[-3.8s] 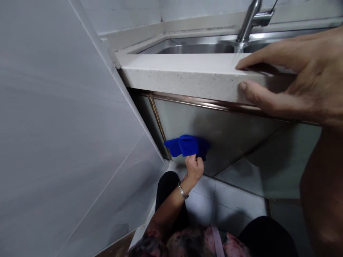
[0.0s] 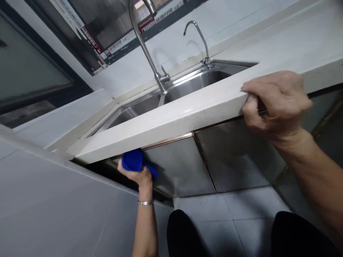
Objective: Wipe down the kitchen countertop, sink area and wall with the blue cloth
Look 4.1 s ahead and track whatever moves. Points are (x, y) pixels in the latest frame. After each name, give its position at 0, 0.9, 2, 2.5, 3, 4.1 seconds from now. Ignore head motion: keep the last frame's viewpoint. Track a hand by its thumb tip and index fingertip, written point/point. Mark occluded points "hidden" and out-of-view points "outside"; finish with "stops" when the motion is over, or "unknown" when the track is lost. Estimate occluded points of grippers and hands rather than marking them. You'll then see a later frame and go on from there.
blue cloth: (136, 162) (203, 149) (135, 172) (146, 172) (201, 157) (199, 133)
left hand: (142, 163)/(125, 158) (198, 142)/(195, 137) (115, 167)/(109, 162) (133, 165)/(128, 161) (194, 150)/(192, 145) (199, 122)/(205, 120)

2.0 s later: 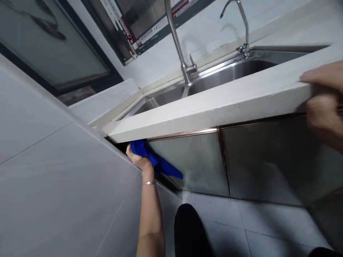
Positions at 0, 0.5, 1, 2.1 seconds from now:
blue cloth: (152, 157) (162, 159) (221, 155) (228, 127)
left hand: (136, 149)/(132, 144) (151, 151)/(147, 146) (214, 146)/(213, 141) (230, 114)/(239, 113)

